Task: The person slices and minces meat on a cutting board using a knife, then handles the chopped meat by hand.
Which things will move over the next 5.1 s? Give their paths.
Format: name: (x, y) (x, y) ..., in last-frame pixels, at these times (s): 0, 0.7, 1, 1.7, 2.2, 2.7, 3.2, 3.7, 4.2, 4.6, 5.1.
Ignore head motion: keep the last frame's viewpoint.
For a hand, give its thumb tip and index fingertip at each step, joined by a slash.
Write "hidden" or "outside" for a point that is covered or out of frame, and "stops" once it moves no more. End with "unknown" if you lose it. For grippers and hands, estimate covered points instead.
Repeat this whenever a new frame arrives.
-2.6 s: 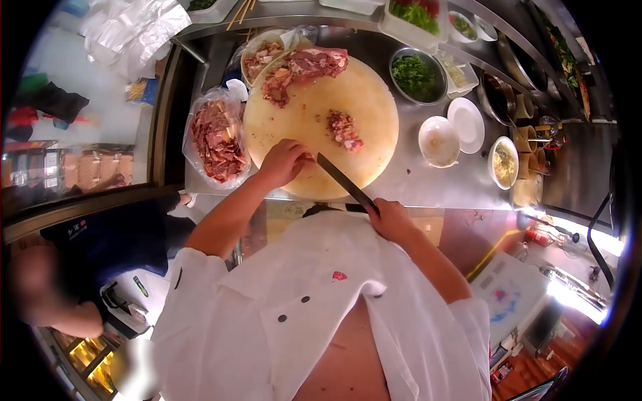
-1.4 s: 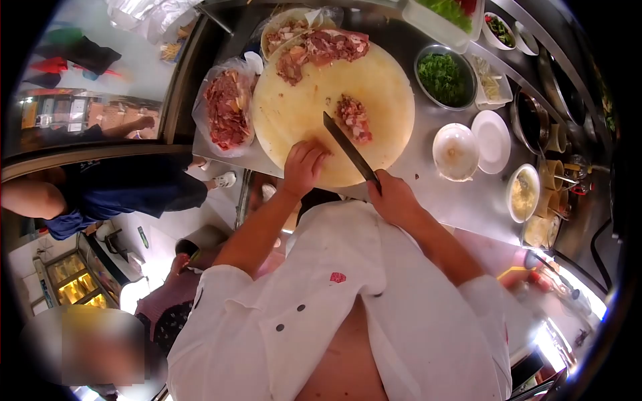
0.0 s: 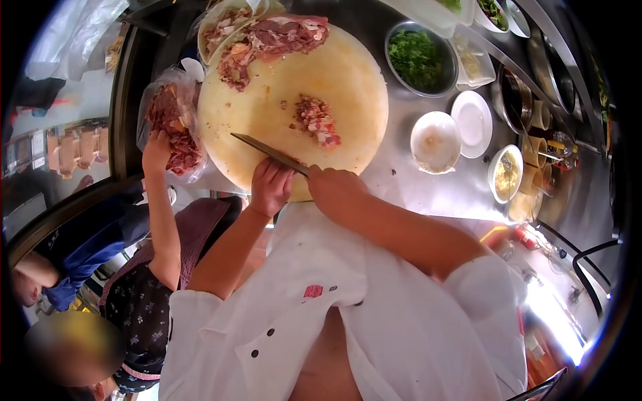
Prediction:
cleaver with dark blade: (275, 154) (300, 176) (297, 172) (272, 153) (298, 172) (265, 148) (299, 177) (265, 154) (296, 175) (288, 169) (260, 146)
right hand: (319, 189)/(321, 184) (355, 217)/(357, 212) (345, 210)/(350, 207) (324, 186)/(329, 180) (348, 211)/(349, 206) (316, 179)/(318, 171) (354, 214)/(354, 210) (315, 186)/(314, 178) (348, 210)/(352, 206) (340, 205)/(342, 199) (309, 172)/(314, 167)

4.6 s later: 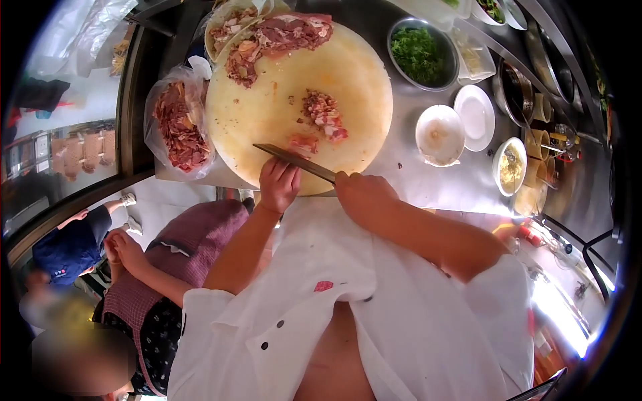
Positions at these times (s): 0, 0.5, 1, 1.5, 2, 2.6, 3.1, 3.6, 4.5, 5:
cleaver with dark blade: (297, 160) (269, 139) (303, 165) (265, 140) (310, 172) (261, 142) (301, 170) (299, 164) (280, 151) (288, 156)
right hand: (349, 195)/(350, 190) (317, 165)/(322, 160) (355, 201)/(356, 196) (320, 174)/(318, 165) (364, 211)/(365, 205) (313, 174)/(312, 162) (353, 207)/(357, 202) (346, 201)/(351, 197) (333, 185)/(335, 177) (337, 193)/(338, 187)

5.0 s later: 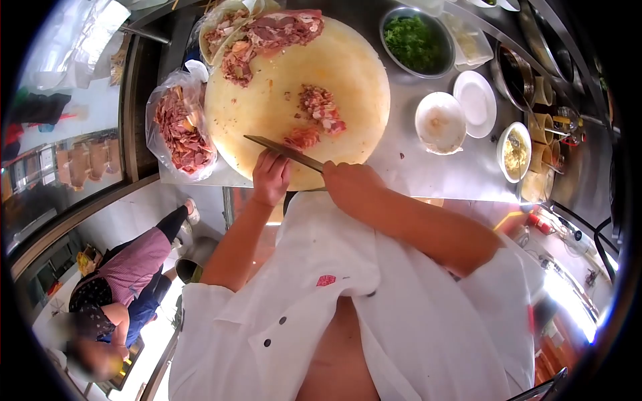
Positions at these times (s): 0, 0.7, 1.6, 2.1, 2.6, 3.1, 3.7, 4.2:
cleaver with dark blade: (287, 151) (289, 155) (279, 151) (285, 153) (255, 133) (289, 154) (270, 144) (264, 126)
left hand: (286, 159)/(287, 155) (285, 158)/(285, 154) (281, 159)/(282, 154) (282, 158)/(281, 152) (283, 158)/(282, 152) (282, 157)/(281, 152) (279, 155)/(279, 151) (277, 152)/(276, 147)
right hand: (338, 185)/(338, 179) (345, 188)/(346, 181) (322, 172)/(336, 171) (331, 182)/(338, 179) (301, 161)/(308, 156) (333, 182)/(343, 180) (311, 168)/(322, 169) (300, 146)/(308, 145)

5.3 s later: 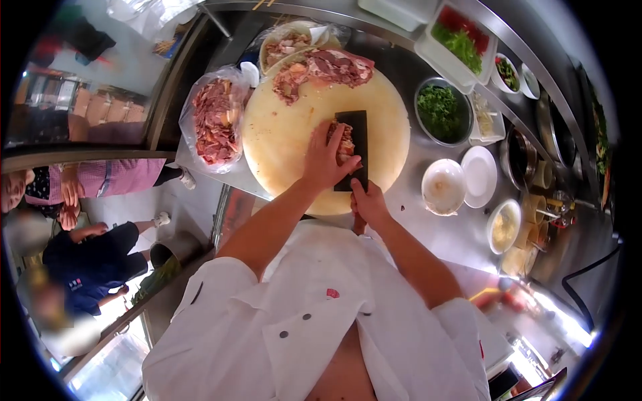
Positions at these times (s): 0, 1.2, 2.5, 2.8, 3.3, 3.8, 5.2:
cleaver with dark blade: (353, 152) (300, 133) (372, 187) (372, 176) (375, 184) (379, 185) (359, 159)
pile of chopped meat: (342, 143) (225, 102) (214, 110) stops
ragged chunk of meat with yellow fat: (289, 82) (289, 82) (286, 93) (272, 102) (292, 132) (309, 134) (312, 136)
left hand: (356, 158)/(342, 126) (210, 102)/(201, 94) (283, 81)/(283, 80) (261, 97)/(271, 87) (287, 130)/(279, 125) (304, 130)/(300, 116) (316, 131)/(309, 126)
right hand: (353, 180)/(355, 191) (311, 168)/(319, 179) (381, 224)/(387, 227) (383, 213)/(388, 213) (384, 218)/(389, 220) (389, 220)/(393, 227) (375, 192)/(376, 206)

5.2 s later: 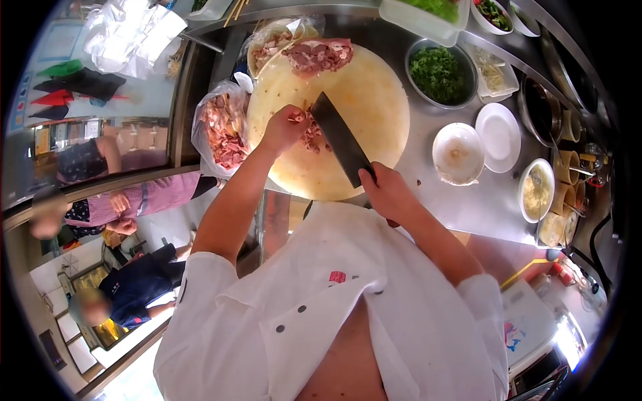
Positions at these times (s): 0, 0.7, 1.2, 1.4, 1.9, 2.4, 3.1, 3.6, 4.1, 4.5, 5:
cleaver with dark blade: (343, 141) (343, 147) (347, 143) (336, 138) (328, 124) (336, 124) (341, 135) (331, 129) (332, 128) (366, 125) (398, 158)
ragged chunk of meat with yellow fat: (306, 127) (309, 127) (307, 127) (307, 129) (306, 131) (307, 131) (307, 131) (303, 133) (257, 160) (260, 107) (276, 93)
left hand: (309, 121)/(303, 118) (307, 122)/(301, 121) (308, 124)/(302, 124) (309, 125)/(303, 124) (309, 126)/(304, 125) (304, 131)/(299, 130) (308, 126)/(301, 124) (301, 135)/(295, 140) (249, 161)/(247, 164) (269, 122)/(261, 115) (318, 134)/(322, 122)
right hand: (364, 172)/(372, 185) (363, 176)/(371, 181) (368, 176)/(375, 180) (358, 170)/(365, 175) (346, 153)/(354, 157) (354, 150)/(360, 155) (356, 160)/(361, 170) (347, 152)/(352, 158) (347, 151)/(352, 160) (379, 158)/(382, 168) (406, 191)/(406, 201)

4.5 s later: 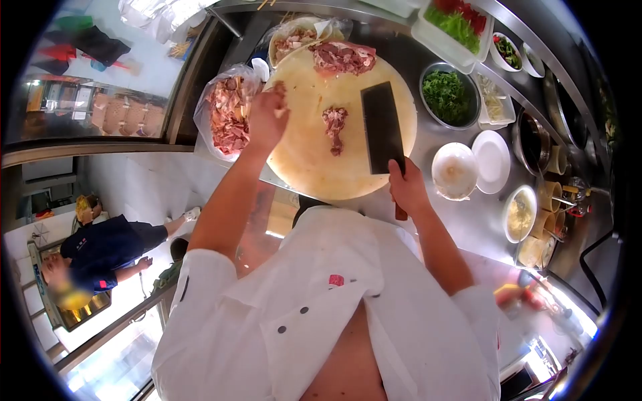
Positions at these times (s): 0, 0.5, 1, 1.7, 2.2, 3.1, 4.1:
cleaver with dark blade: (382, 129) (406, 164) (403, 155) (413, 154) (413, 152) (419, 160) (404, 160)
ragged chunk of meat with yellow fat: (275, 96) (293, 85) stops
narrow strip of red meat: (334, 127) (343, 126) (340, 123) (348, 118) (349, 119) (347, 123) (334, 131)
left hand: (286, 111)/(280, 102) (332, 131)/(337, 121) (328, 123)/(332, 114) (336, 108)/(338, 103) (338, 107)/(346, 103) (330, 112)/(325, 105) (308, 120)/(307, 123)
right hand: (391, 161)/(391, 172) (410, 196)/(408, 206) (410, 189)/(408, 199) (416, 186)/(413, 195) (418, 185)/(414, 195) (421, 191)/(416, 198) (410, 193)/(407, 201)

